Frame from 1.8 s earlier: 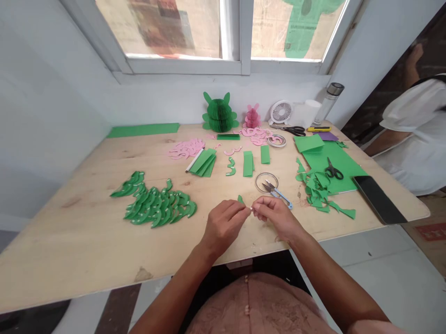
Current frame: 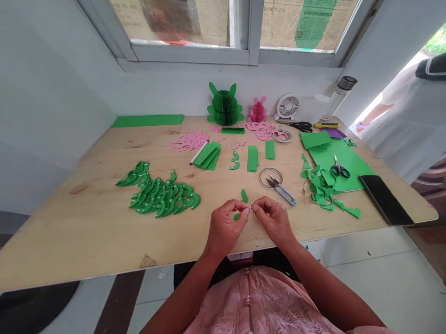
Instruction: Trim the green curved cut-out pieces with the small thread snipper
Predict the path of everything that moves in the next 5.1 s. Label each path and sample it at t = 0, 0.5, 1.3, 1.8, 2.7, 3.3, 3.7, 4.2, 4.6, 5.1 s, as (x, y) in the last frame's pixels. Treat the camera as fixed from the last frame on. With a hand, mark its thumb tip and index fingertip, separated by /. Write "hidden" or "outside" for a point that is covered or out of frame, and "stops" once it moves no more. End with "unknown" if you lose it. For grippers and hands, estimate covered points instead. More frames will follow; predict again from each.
green wavy paper cut-out: (244, 199) (244, 199) (244, 199) (244, 199) (239, 204) (239, 204) (241, 198) (234, 195) stops
tiny white tape piece: (250, 207) (249, 207) (250, 213) (252, 211) (247, 213) (248, 212) (252, 208) (247, 211) (243, 213) (242, 213)
left hand: (247, 211)/(249, 213) (245, 210)/(247, 213) (244, 220)/(251, 218) (234, 219)/(235, 217) (235, 217)/(237, 220) (240, 218)/(243, 219) (243, 218)/(243, 214) (241, 213)/(241, 213) (243, 214)/(245, 215) (242, 215)/(245, 216)
right hand: (253, 207)/(252, 212) (254, 205)/(250, 211) (251, 213)/(254, 217) (253, 211)/(254, 217) (251, 217)/(247, 218) (251, 213)/(248, 216) (255, 209)/(251, 211) (251, 212)/(248, 215) (246, 213)/(243, 219) (246, 214)/(243, 220)

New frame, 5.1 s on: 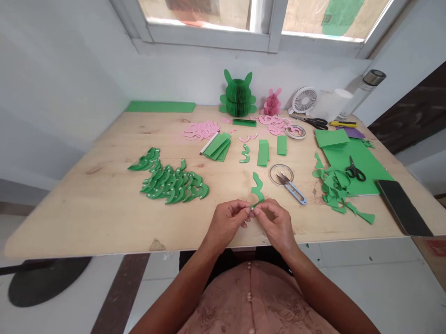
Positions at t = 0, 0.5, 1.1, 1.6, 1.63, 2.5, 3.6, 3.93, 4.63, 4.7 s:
right hand: (257, 209)/(253, 215) (257, 209)/(253, 215) (257, 209)/(254, 215) (256, 210)/(254, 215) (256, 210)/(254, 215) (263, 207)/(266, 199) (258, 211)/(259, 196) (259, 211)/(257, 199) stops

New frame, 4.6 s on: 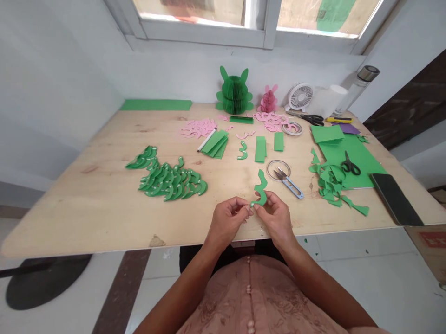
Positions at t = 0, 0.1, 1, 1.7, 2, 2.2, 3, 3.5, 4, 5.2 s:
light blue thread snipper: (289, 183) (289, 183) (289, 183) (288, 178) (284, 177) (283, 177) (282, 176) (285, 174) (286, 176) (285, 179)
left hand: (251, 207)/(251, 210) (252, 206)/(251, 209) (259, 196)/(256, 196) (254, 193)/(251, 192) (254, 193)/(250, 192) (253, 193)/(250, 192) (254, 193)/(250, 193) (254, 193)/(250, 193) (253, 193)/(250, 193) (259, 195)/(255, 196)
right hand: (255, 206)/(255, 194) (255, 206)/(255, 194) (256, 204)/(255, 193) (290, 177)/(286, 177) (285, 172)/(284, 174) (283, 173)/(282, 173) (285, 169)/(283, 173) (286, 169)/(284, 172) (284, 169)/(281, 172) (266, 197)/(265, 200)

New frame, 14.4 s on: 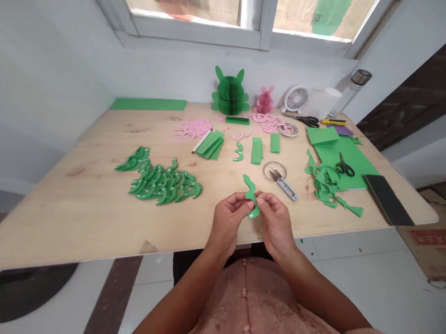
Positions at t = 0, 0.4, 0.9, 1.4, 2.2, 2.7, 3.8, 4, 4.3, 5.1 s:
left hand: (257, 204)/(254, 198) (257, 204)/(249, 194) (256, 201)/(246, 191) (255, 200)/(246, 190) (255, 203)/(248, 192) (256, 204)/(250, 194) stops

